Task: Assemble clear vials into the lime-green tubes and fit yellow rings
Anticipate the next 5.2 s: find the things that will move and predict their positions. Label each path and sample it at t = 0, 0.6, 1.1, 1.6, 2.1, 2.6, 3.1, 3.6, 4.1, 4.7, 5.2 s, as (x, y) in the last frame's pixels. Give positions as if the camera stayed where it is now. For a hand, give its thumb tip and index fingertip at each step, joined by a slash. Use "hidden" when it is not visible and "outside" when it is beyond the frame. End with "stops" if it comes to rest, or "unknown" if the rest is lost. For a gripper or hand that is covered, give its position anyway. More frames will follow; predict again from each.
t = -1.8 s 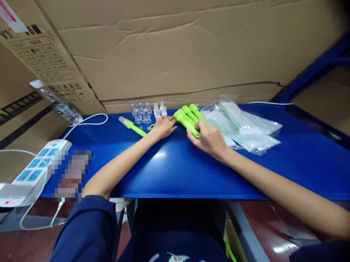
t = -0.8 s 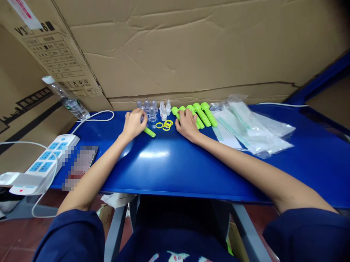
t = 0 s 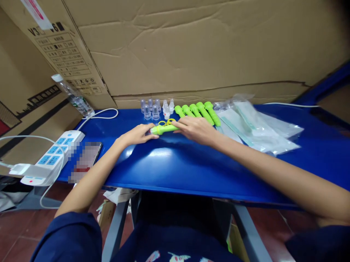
lime-green tube: (165, 129) (204, 114) (217, 100) (222, 107) (216, 111) (211, 111) (205, 116) (194, 119) (192, 123) (191, 128) (190, 126)
clear vial: (148, 132) (176, 125) (163, 123) (159, 111) (150, 107) (140, 103) hidden hidden hidden hidden hidden
left hand: (159, 138)/(156, 135) (185, 123)/(177, 130) (166, 116)/(163, 119) (162, 117)/(160, 110) (162, 115)/(164, 107) (151, 109)/(145, 97) (151, 114)/(144, 106) (187, 126)/(188, 121) (179, 127)/(183, 123) (174, 131)/(179, 123) (170, 119)/(169, 121)
right hand: (175, 129)/(171, 125) (212, 103)/(209, 103) (214, 97)/(215, 93) (220, 105)/(222, 102) (214, 112)/(217, 108) (213, 112)/(217, 109) (209, 115)/(212, 111) (204, 115)/(205, 114) (200, 120)/(203, 118) (196, 124)/(201, 121) (188, 133)/(197, 129)

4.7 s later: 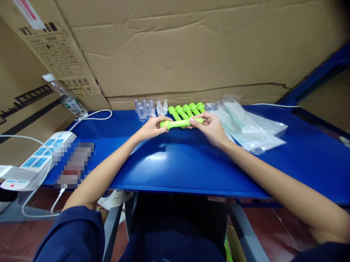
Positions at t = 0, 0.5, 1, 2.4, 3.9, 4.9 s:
lime-green tube: (182, 124) (180, 122) (176, 124) (175, 122) (176, 125) (184, 129)
yellow ring: (156, 124) (156, 124) (156, 124) (156, 124) hidden (166, 116)
left hand: (168, 130)/(173, 122) (163, 119)/(163, 120) (159, 119)/(157, 121) (152, 123)/(154, 120) (169, 117)/(172, 115) (169, 118)/(166, 115)
right hand: (188, 121)/(193, 120) (181, 131)/(190, 127) (177, 131)/(186, 130) (176, 127)/(174, 126) (175, 130)/(173, 121) (179, 128)/(182, 127)

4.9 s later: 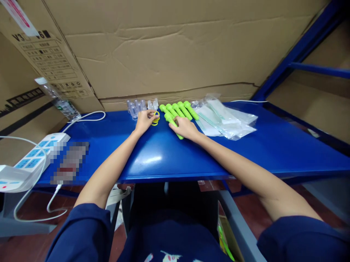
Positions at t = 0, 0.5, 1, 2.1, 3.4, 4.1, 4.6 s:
yellow ring: (157, 114) (158, 112) (162, 114) (169, 116) stops
left hand: (159, 116)/(157, 113) (161, 111)/(157, 112) (164, 113)/(162, 112) (171, 117)/(168, 113) (170, 115)/(167, 112) stops
right hand: (169, 124)/(172, 123) (168, 121)/(169, 116) (166, 124)/(166, 120) (164, 123)/(168, 113) (163, 122)/(172, 116) stops

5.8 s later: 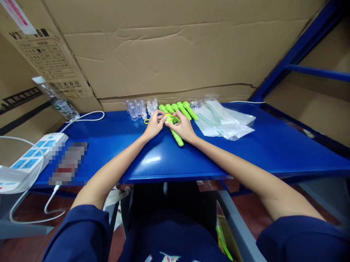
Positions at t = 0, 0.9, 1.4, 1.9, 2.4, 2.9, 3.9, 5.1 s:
lime-green tube: (175, 132) (175, 129) (176, 129) (174, 127) (174, 128) (173, 129) (172, 117) (172, 121)
yellow ring: (169, 116) (171, 112) (171, 114) (171, 111) (171, 112) (171, 112) (172, 106) (168, 109)
left hand: (169, 117)/(168, 113) (169, 112)/(168, 111) (168, 114)/(166, 115) (167, 113)/(169, 112) (174, 117)/(168, 113) (172, 116)/(167, 113) (173, 106)/(168, 108) (170, 110)/(165, 108)
right hand: (164, 122)/(172, 119) (166, 117)/(173, 113) (166, 119)/(173, 113) (171, 114)/(175, 109) (172, 114)/(175, 111) (172, 114)/(173, 113) (165, 111)/(174, 104) (164, 117)/(170, 108)

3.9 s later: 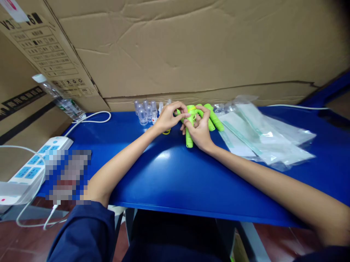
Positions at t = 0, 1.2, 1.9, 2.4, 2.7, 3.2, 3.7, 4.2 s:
lime-green tube: (190, 127) (189, 132) (190, 131) (191, 135) (192, 136) (190, 130) stops
yellow ring: (191, 113) (185, 117) (187, 116) stops
left hand: (193, 113)/(186, 114) (188, 119)/(181, 114) (189, 120)/(183, 116) (190, 121)/(184, 118) (189, 122)/(184, 119) (187, 119)/(181, 115) stops
right hand: (182, 119)/(194, 109) (180, 126)/(187, 114) (181, 125)/(188, 114) (181, 126)/(190, 116) (181, 126)/(191, 120) (186, 120)/(192, 116) (180, 127)/(192, 116) (178, 129)/(192, 118)

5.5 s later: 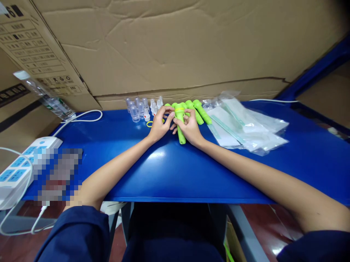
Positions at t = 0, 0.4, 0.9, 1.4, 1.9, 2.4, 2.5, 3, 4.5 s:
lime-green tube: (168, 106) (168, 106) (168, 106) (168, 106) (168, 106) (175, 121) (175, 122) (170, 118) (180, 129)
lime-green tube: (180, 124) (178, 122) (178, 122) (176, 120) (163, 119) (166, 123) stops
yellow ring: hidden hidden hidden hidden (159, 113) (162, 113) (162, 113) (159, 111) (172, 111)
left hand: (176, 113)/(174, 111) (174, 112)/(171, 110) (171, 112)/(170, 110) (166, 117)/(165, 118) (161, 116)/(158, 118) (162, 116)/(161, 114) (162, 116)/(162, 114) (158, 109)/(163, 107) (175, 113)/(171, 105)
right hand: (172, 117)/(181, 111) (169, 120)/(178, 109) (172, 123)/(176, 110) (169, 125)/(172, 113) (167, 127)/(165, 118) (177, 122)/(178, 123) (175, 125)/(178, 121) (173, 124)/(171, 116) (168, 123)/(173, 112)

